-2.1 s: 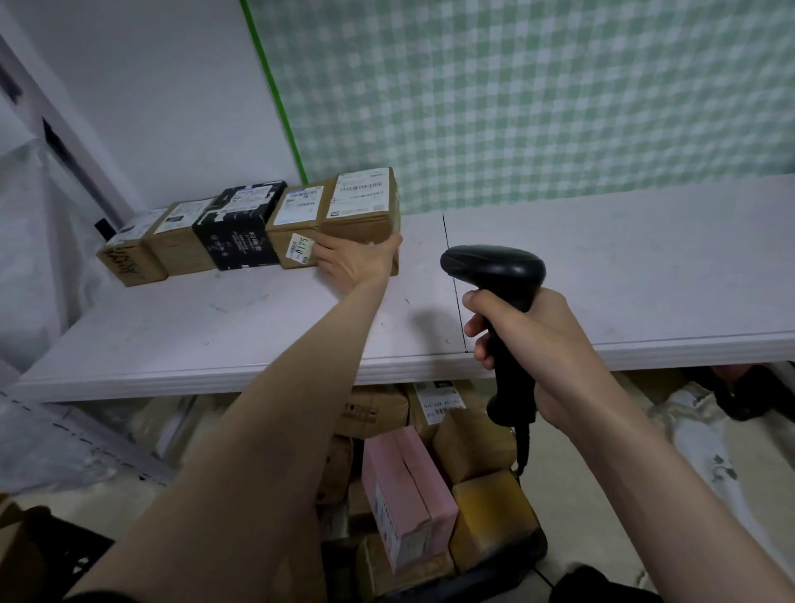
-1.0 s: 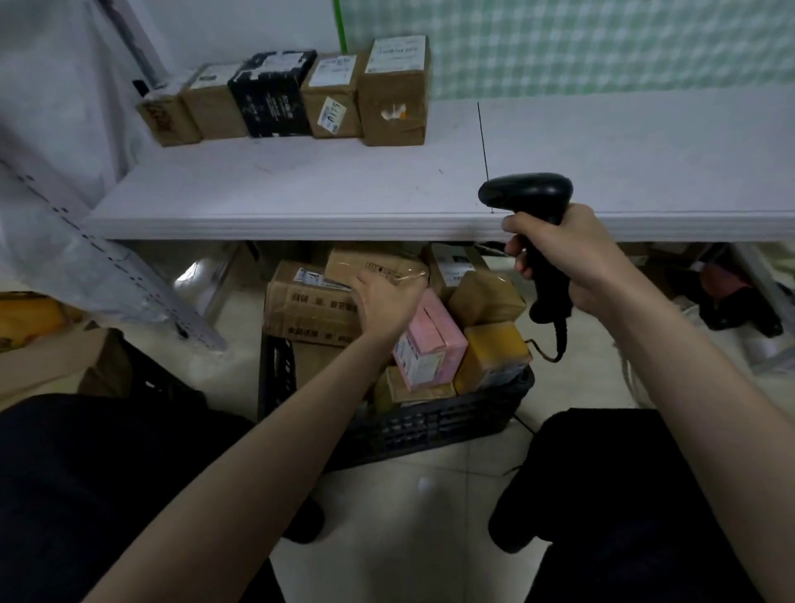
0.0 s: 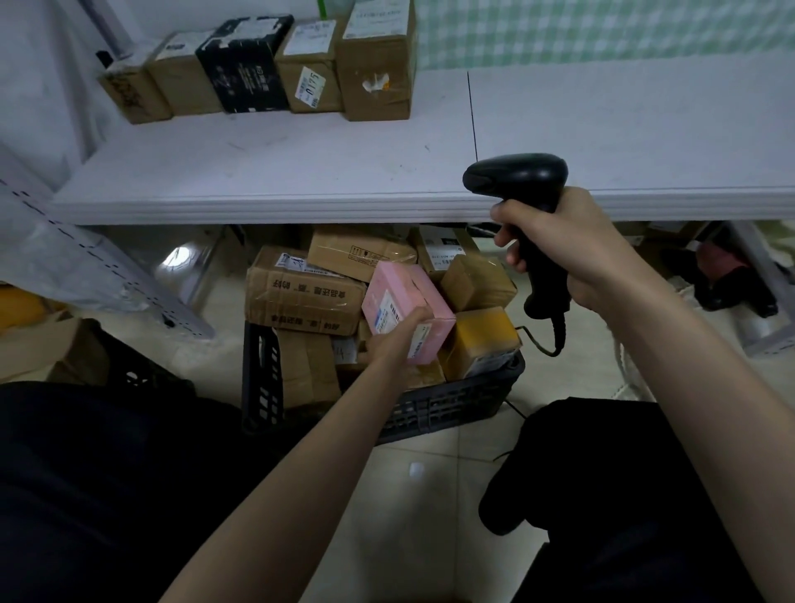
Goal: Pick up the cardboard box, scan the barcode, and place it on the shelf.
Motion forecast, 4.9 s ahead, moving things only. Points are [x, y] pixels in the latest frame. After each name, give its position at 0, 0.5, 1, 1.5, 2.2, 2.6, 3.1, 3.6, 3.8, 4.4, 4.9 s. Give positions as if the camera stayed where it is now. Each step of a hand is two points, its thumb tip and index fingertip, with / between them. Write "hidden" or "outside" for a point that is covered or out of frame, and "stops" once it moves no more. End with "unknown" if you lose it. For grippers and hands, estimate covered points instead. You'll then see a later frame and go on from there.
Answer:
black barcode scanner: [534, 218] [517, 234] [510, 232] [498, 234] [481, 251] [542, 192] [598, 145] [603, 135] [598, 121] [615, 112] [585, 183]
pink box: [407, 310] [391, 319] [399, 332] [355, 254] [367, 165] [416, 113] [455, 101] [464, 91] [466, 72] [459, 59] [457, 66]
left hand: [438, 305]/[398, 327] [417, 346]/[351, 315] [379, 335]/[382, 346] [340, 310]/[338, 303] [361, 227]/[345, 222] [402, 165]/[392, 181] [445, 78]/[444, 108] [449, 63]/[445, 100] [456, 46]/[456, 80] [461, 78]/[447, 92] [461, 245]/[453, 236]
right hand: [494, 211]/[492, 219] [477, 230]/[477, 237] [472, 229]/[471, 236] [455, 228]/[455, 237] [435, 244]/[440, 270] [502, 175]/[495, 192] [557, 125]/[551, 146] [564, 117]/[556, 138] [561, 103]/[551, 121] [580, 97]/[572, 112] [546, 173]/[543, 183]

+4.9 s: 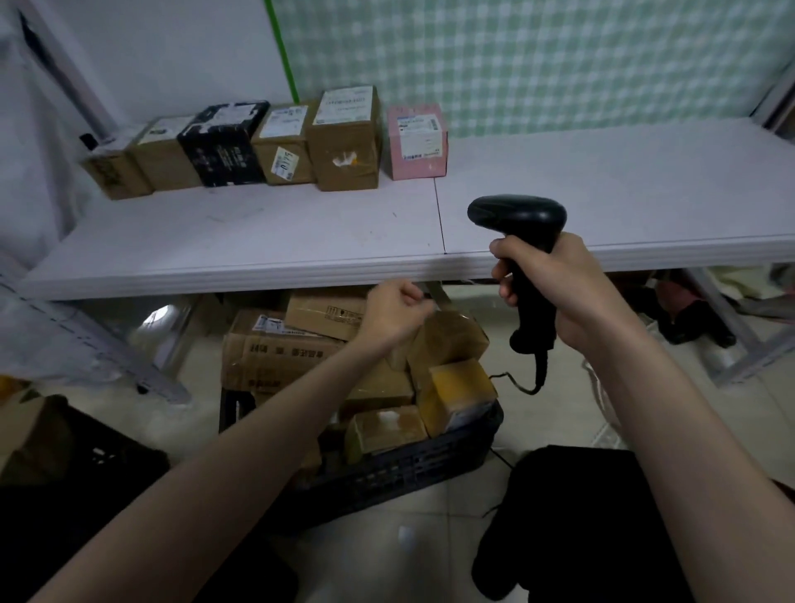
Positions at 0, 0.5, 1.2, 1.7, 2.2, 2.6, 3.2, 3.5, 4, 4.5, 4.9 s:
black barcode scanner: [528, 255] [545, 267] [492, 308] [480, 316] [478, 325] [473, 333] [436, 372] [433, 361] [442, 356] [543, 229] [599, 201]
small brown box with red writing on label: [448, 339] [438, 333] [363, 381] [364, 394] [376, 393] [363, 331] [338, 287] [323, 257] [326, 250] [441, 173] [482, 161]
left hand: [430, 305]/[421, 296] [443, 349]/[418, 305] [364, 413]/[349, 353] [331, 377]/[335, 379] [370, 402]/[373, 397] [350, 359]/[357, 357] [329, 325]/[331, 320] [318, 303]/[310, 290] [318, 297]/[302, 278] [426, 187]/[425, 206] [475, 153]/[466, 175]
right hand: [493, 247]/[493, 255] [508, 258]/[508, 263] [456, 306]/[455, 314] [446, 317]/[445, 323] [442, 324]/[444, 334] [437, 333]/[443, 349] [401, 368]/[403, 380] [396, 360]/[401, 376] [404, 352]/[412, 377] [511, 215]/[506, 224] [567, 188]/[565, 199]

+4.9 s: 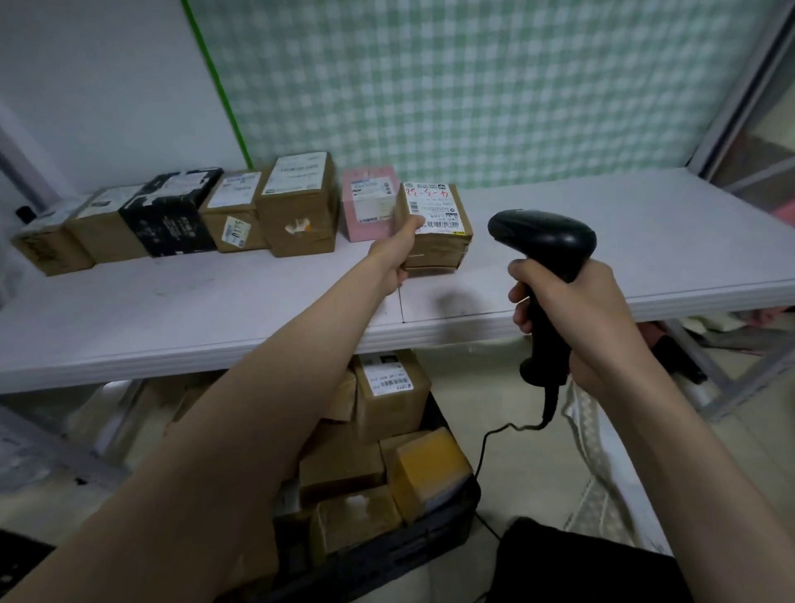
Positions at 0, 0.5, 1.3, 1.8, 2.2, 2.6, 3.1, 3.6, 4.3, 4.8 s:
black barcode scanner: [547, 280] [539, 281] [561, 275] [523, 293] [491, 375] [501, 400] [477, 403] [474, 412] [476, 409] [464, 418]
small brown box with red writing on label: [434, 226] [429, 228] [438, 195] [423, 204] stops
yellow-taped cardboard box: [429, 472] [429, 472] [429, 472] [429, 472] [429, 472] [438, 457] [363, 452] [375, 486] [398, 486] [338, 447]
left hand: [425, 220]/[419, 239] [451, 225]/[392, 214] [446, 207]/[424, 187] [434, 237]/[404, 200] [389, 416]/[370, 373] [443, 494]/[415, 425] [351, 467]/[333, 471] [355, 498]/[334, 483] [403, 502]/[381, 483] [317, 466]/[320, 460]
right hand: [513, 266]/[512, 278] [507, 268]/[505, 278] [527, 264]/[528, 280] [491, 285]/[488, 296] [454, 370]/[455, 378] [465, 398]/[467, 408] [440, 403]/[444, 415] [441, 410]/[444, 428] [442, 410]/[445, 426] [422, 415]/[430, 437]

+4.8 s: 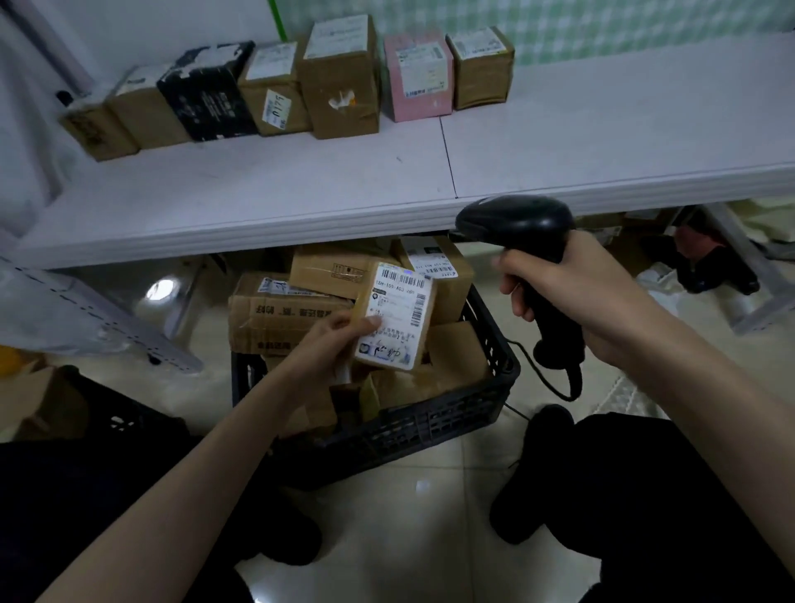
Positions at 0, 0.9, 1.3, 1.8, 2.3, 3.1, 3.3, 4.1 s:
black barcode scanner: [535, 261] [490, 269] [592, 175] [654, 111] [609, 91] [542, 170] [515, 217] [534, 255]
yellow-taped cardboard box: [394, 316] [377, 245] [433, 117] [492, 17] [489, 8] [486, 15] stops
left hand: [379, 325]/[377, 326] [373, 271]/[349, 245] [424, 144]/[412, 145] [489, 7]/[477, 30] outside/[466, 10] [404, 90]/[398, 120] [376, 195]/[383, 222] [441, 273]/[423, 300]
right hand: [492, 260]/[498, 282] [445, 267]/[455, 295] [547, 160]/[543, 179] [613, 102]/[610, 116] [572, 87]/[569, 110] [506, 170]/[504, 189] [478, 217]/[478, 229] [501, 254]/[502, 268]

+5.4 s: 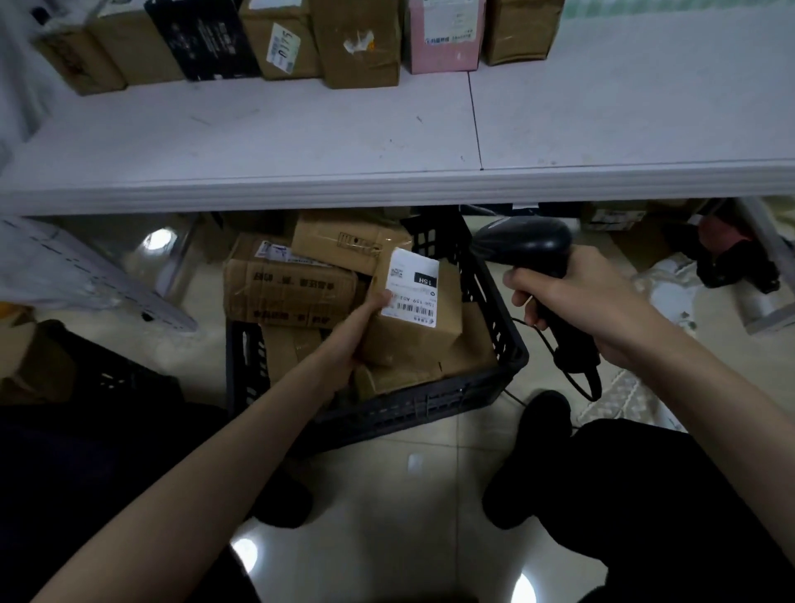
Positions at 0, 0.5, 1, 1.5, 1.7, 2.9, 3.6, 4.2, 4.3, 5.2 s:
black barcode scanner: [544, 274] [508, 295] [509, 327] [486, 361] [492, 357] [725, 92] [694, 109] [498, 217] [470, 230] [395, 247]
large brown box with 15H label: [414, 306] [404, 310] [375, 250] [359, 205] [357, 204] [534, 33] [545, 33] stops
left hand: [395, 297]/[400, 310] [386, 306]/[379, 318] [338, 287]/[365, 284] [329, 257]/[330, 239] [327, 252]/[320, 229] [523, 5]/[522, 38] outside/[513, 32] [322, 194]/[339, 211] [306, 227]/[320, 250] [232, 285]/[233, 282]
right hand: [505, 278]/[510, 293] [477, 300]/[489, 324] [469, 332]/[478, 359] [437, 368]/[449, 398] [440, 362]/[455, 401] [676, 66]/[662, 85] [643, 93]/[637, 111] [456, 214]/[455, 232] [429, 227]/[429, 243] [361, 249]/[362, 259]

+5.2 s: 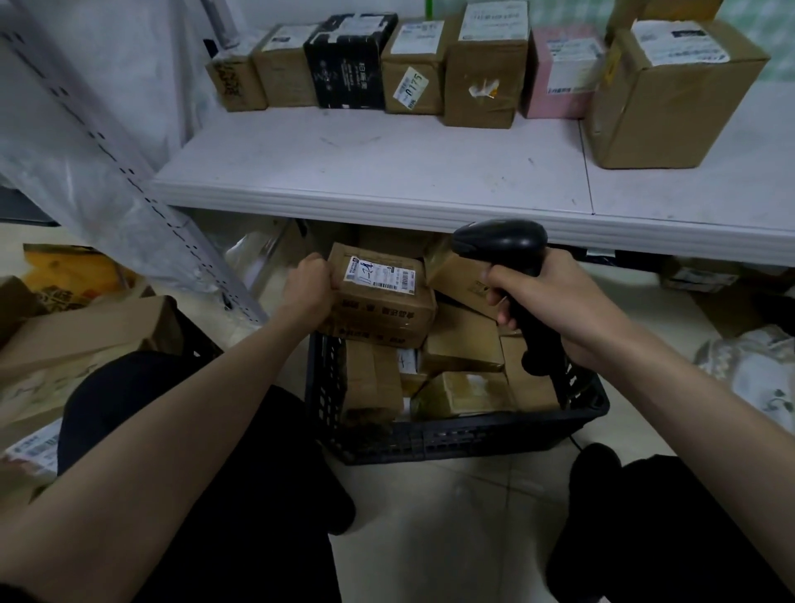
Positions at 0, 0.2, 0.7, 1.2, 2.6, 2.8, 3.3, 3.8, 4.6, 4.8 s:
black barcode scanner: [517, 276] [518, 278] [506, 290] [508, 315] [562, 374] [569, 371] [651, 308] [746, 255] [750, 234] [745, 235]
printed brown box marked 11-2-4: [379, 296] [376, 301] [368, 313] [363, 345] [443, 319] [444, 315] [486, 237] [603, 125] [628, 106] [625, 109]
left hand: [330, 289]/[331, 287] [350, 307]/[325, 303] [347, 314]/[306, 278] [353, 336]/[324, 354] [418, 359]/[417, 339] [418, 355]/[418, 336] [436, 273]/[431, 278] [540, 103]/[512, 162] [576, 89]/[534, 158] [577, 74]/[545, 136]
right hand: [483, 274]/[481, 283] [481, 276]/[482, 288] [472, 287]/[477, 306] [473, 317]/[474, 324] [518, 359]/[520, 379] [522, 353]/[523, 369] [601, 283]/[602, 304] [691, 235]/[681, 254] [696, 212]/[687, 226] [693, 212]/[684, 223]

